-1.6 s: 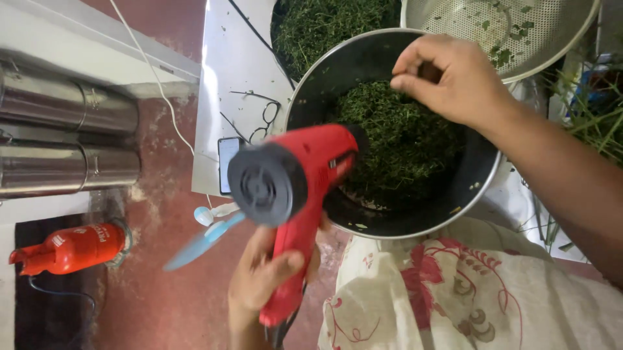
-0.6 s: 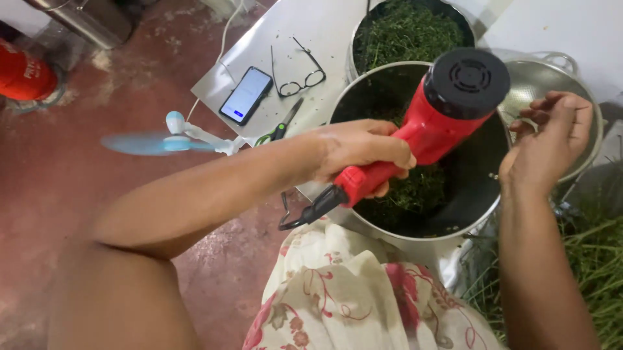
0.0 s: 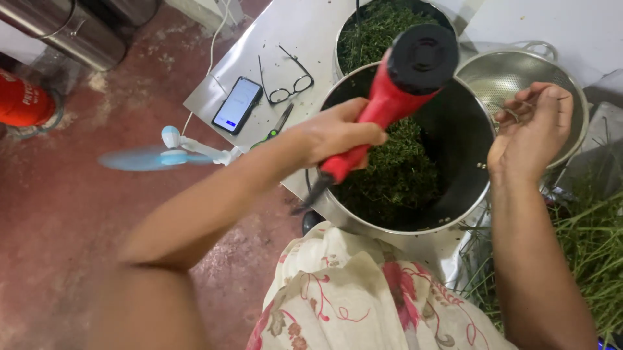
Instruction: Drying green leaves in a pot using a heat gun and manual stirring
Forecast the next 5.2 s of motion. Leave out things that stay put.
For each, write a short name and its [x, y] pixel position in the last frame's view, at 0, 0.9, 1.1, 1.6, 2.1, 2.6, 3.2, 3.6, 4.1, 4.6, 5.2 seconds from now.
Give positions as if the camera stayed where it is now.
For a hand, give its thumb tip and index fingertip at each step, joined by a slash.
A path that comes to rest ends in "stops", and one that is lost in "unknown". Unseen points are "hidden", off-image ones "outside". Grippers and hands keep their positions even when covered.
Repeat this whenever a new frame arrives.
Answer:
red heat gun: [394, 97] [299, 127] [290, 127] [299, 128] [299, 131] [308, 129] [305, 124] [305, 126] [302, 128] [315, 160] [297, 156]
pile of green leaves: [391, 173] [382, 178] [406, 154] [391, 179] [403, 179] [395, 153] [412, 162] [406, 127] [444, 123] [395, 157] [383, 169]
left hand: [382, 140]/[380, 127] [290, 183]/[309, 134] [274, 182]/[299, 140] [279, 183]/[303, 151] [276, 182]/[303, 150] [287, 179]/[313, 148] [290, 173]/[314, 148] [288, 176]/[312, 160] [282, 187]/[279, 199] [293, 214]/[312, 195] [283, 210]/[301, 195]
right hand: [552, 90]/[537, 93] [396, 175]/[391, 149] [441, 154]/[434, 116] [377, 181]/[382, 176] [408, 180]/[388, 168] [400, 177]/[410, 183] [412, 191]/[390, 189] [453, 118]/[427, 92] [480, 107]/[476, 76] [416, 181]/[410, 137] [398, 185]/[382, 133]

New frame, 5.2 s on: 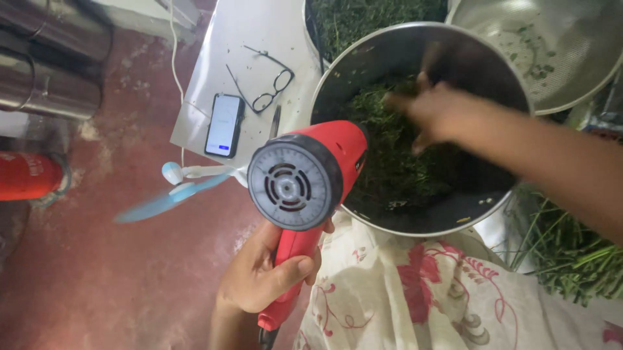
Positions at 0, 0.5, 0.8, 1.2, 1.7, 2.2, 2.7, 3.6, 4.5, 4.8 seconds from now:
red heat gun: [306, 190] [296, 178] [299, 170] [299, 162] [296, 157] [344, 166] [416, 116] [362, 182] [293, 184] [289, 179]
pile of green leaves: [399, 146] [422, 170] [403, 153] [407, 170] [405, 126] [427, 148] [427, 148] [427, 148] [417, 147] [436, 148]
left hand: [310, 260]/[324, 229] [298, 247]/[308, 214] [301, 236]/[310, 199] [303, 227]/[306, 200] [302, 219]/[310, 194] [341, 234]/[355, 201] [416, 181]/[420, 142] [369, 239]/[365, 195] [303, 260]/[305, 257] [299, 267]/[309, 244]
right hand: [420, 158]/[386, 104] [476, 189]/[424, 178] [432, 145]/[396, 117] [410, 164]/[376, 149] [427, 183]/[401, 145] [515, 30]/[512, 29] [592, 14]/[573, 24] [533, 33]/[526, 36] [451, 138]/[420, 112] [454, 113]/[437, 69]

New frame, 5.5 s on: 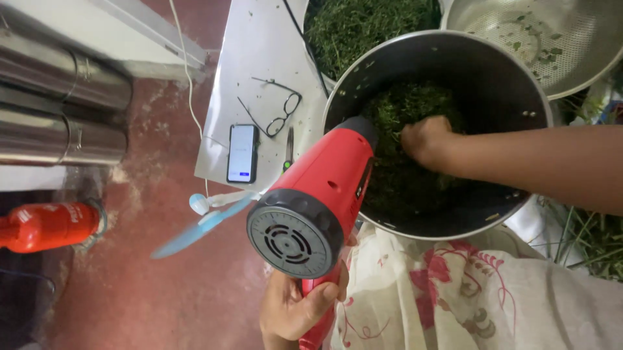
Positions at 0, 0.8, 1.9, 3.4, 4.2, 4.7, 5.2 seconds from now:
red heat gun: [313, 204] [298, 205] [289, 223] [325, 197] [240, 177] [257, 214] [226, 108]
pile of green leaves: [409, 141] hidden [433, 155] [416, 145] stops
left hand: [335, 286]/[342, 276] [324, 286]/[337, 259] [314, 311]/[319, 254] [394, 315]/[379, 258] [310, 245]/[295, 210] [297, 265]/[295, 257] [262, 138]/[255, 119]

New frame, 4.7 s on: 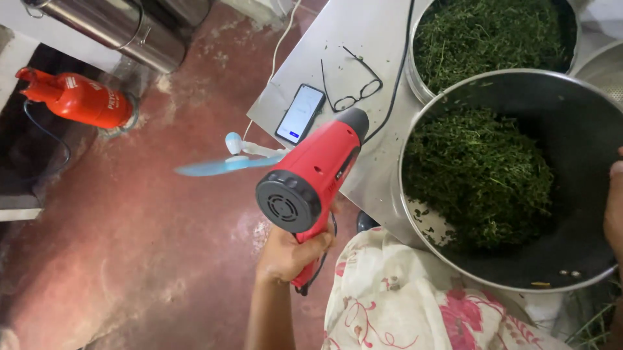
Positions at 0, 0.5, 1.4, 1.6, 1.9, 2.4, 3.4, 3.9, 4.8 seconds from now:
red heat gun: [313, 175] [326, 62] [375, 8] [378, 15] [379, 18] [387, 10] [387, 19] stops
pile of green leaves: [479, 180] [479, 180] [479, 180] [479, 180] [479, 180] [479, 180] [459, 179] [503, 179] [582, 164]
left hand: [336, 238]/[339, 230] [350, 106]/[348, 85] [381, 22]/[401, 18] [386, 21]/[401, 27] [395, 31]/[389, 40] [402, 22]/[387, 6] [448, 192]/[502, 155] [486, 165]/[524, 142] [532, 125]/[587, 108]

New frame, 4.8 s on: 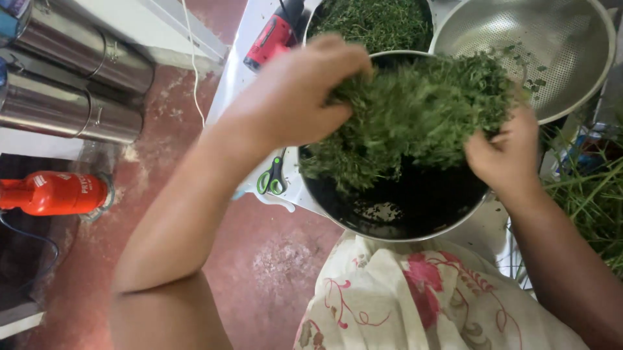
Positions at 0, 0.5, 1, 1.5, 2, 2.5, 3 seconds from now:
pile of green leaves: [414, 117] [441, 132] [407, 129] [472, 35] [369, 158] [390, 159] [390, 159]
left hand: [335, 102]/[362, 78] [411, 164]/[414, 127] [370, 182]/[371, 166] [379, 156]/[378, 134] [330, 141]/[347, 120] [343, 139]/[352, 130] [340, 135]/[348, 125]
right hand: [477, 120]/[473, 123] [470, 129]/[476, 93] [460, 117]/[464, 74] outside [404, 145]/[383, 101] [519, 62]/[522, 25] [517, 44]/[514, 54]

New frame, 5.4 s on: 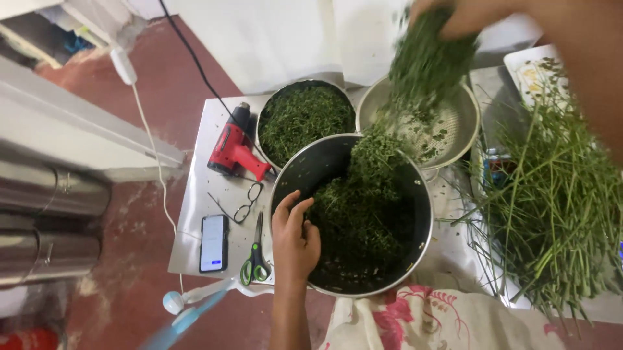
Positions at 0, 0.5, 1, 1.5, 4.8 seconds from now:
handful of green leaves: [428, 63] [424, 79] [428, 108] [447, 109] [447, 109]
right hand: [442, 43]/[413, 46] [435, 46]/[409, 45] [442, 87]/[422, 74] [350, 178]/[327, 167] [391, 76]/[385, 58]

